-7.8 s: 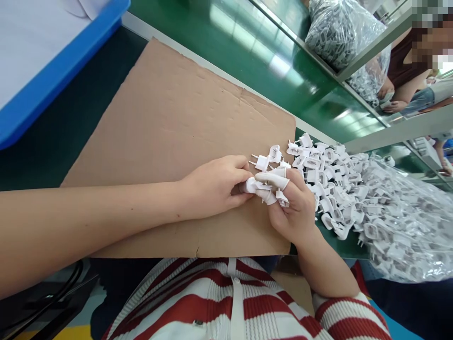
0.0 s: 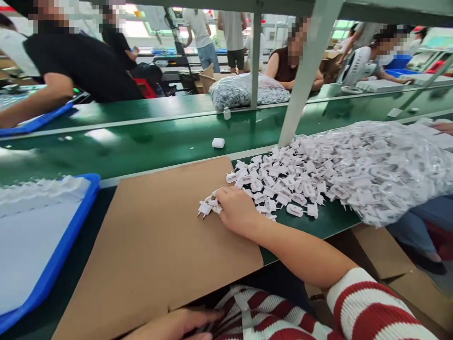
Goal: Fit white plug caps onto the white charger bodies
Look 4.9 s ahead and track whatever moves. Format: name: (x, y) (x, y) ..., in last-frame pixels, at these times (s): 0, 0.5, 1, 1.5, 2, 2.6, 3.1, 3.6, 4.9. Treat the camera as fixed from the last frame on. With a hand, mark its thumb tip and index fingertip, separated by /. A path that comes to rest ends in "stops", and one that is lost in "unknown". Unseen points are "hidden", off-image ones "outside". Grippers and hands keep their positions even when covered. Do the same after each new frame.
white charger body: (218, 143) (218, 143) (205, 145) (186, 194) (211, 205) (215, 203) (199, 212) (208, 209) (211, 212)
white plug cap: (214, 201) (206, 206) (210, 201) (205, 201) (207, 194) (210, 197) (205, 200) (204, 202) (191, 215)
right hand: (225, 206)/(217, 203) (221, 218)/(209, 222) (222, 212)/(211, 211) (201, 200)/(205, 195) (204, 197)/(210, 186) (211, 202)/(211, 187) (212, 204)/(205, 191) (211, 206)/(203, 195) (200, 211)/(186, 210)

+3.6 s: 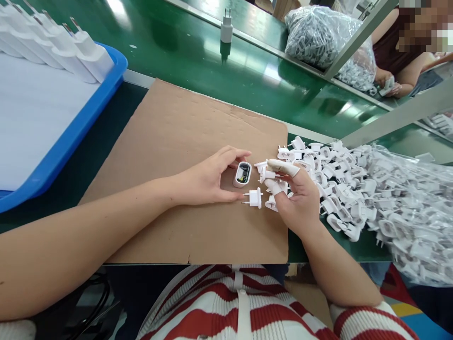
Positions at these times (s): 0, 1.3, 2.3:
white charger body: (243, 174) (240, 180) (253, 181)
white plug cap: (266, 172) (244, 179) (255, 180)
left hand: (244, 196)/(253, 158) (249, 189)/(244, 187) (242, 173)/(263, 170)
right hand: (270, 181)/(270, 163) (257, 179)/(244, 171) (262, 184)/(255, 168)

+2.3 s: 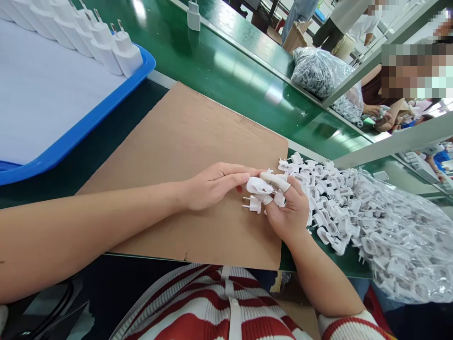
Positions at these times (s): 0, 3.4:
right hand: (266, 190)/(263, 175) (218, 220)/(218, 219)

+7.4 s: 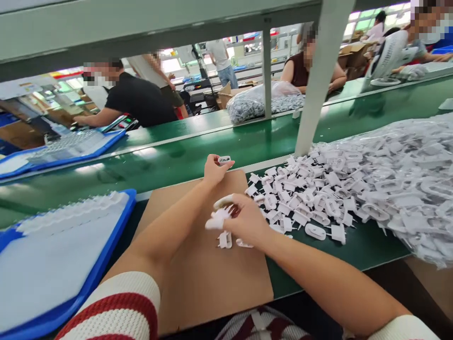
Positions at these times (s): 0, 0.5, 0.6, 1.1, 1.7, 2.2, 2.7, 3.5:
white charger body: (219, 202) (189, 231) (193, 235) (212, 236) (213, 237) (212, 239) (211, 238) (192, 236)
white plug cap: (221, 217) (214, 214) (213, 216) (200, 234) (200, 239) (202, 238) (201, 238) (204, 229)
right hand: (210, 225)/(216, 208) (212, 219)/(217, 202) (211, 221)/(217, 206) (212, 233)/(197, 225) (214, 233)/(197, 234) (214, 234)/(211, 246) (215, 237)/(211, 249) (210, 237)/(197, 220)

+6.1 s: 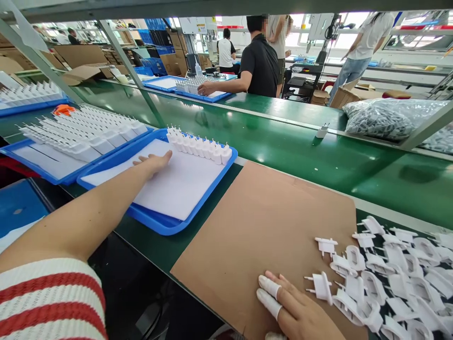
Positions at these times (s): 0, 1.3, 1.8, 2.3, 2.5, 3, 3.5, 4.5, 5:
white plug cap: (321, 286) (321, 286) (321, 286) (332, 248) (322, 253) (313, 246) (330, 252) (345, 253) (337, 251)
right hand: (269, 319)/(260, 297) (260, 337)/(252, 290) outside/(255, 295) (302, 276)/(305, 254) (312, 273)/(303, 272) (299, 269)/(301, 249) (330, 259)/(327, 246) (354, 267)/(364, 252) (346, 263)/(348, 252)

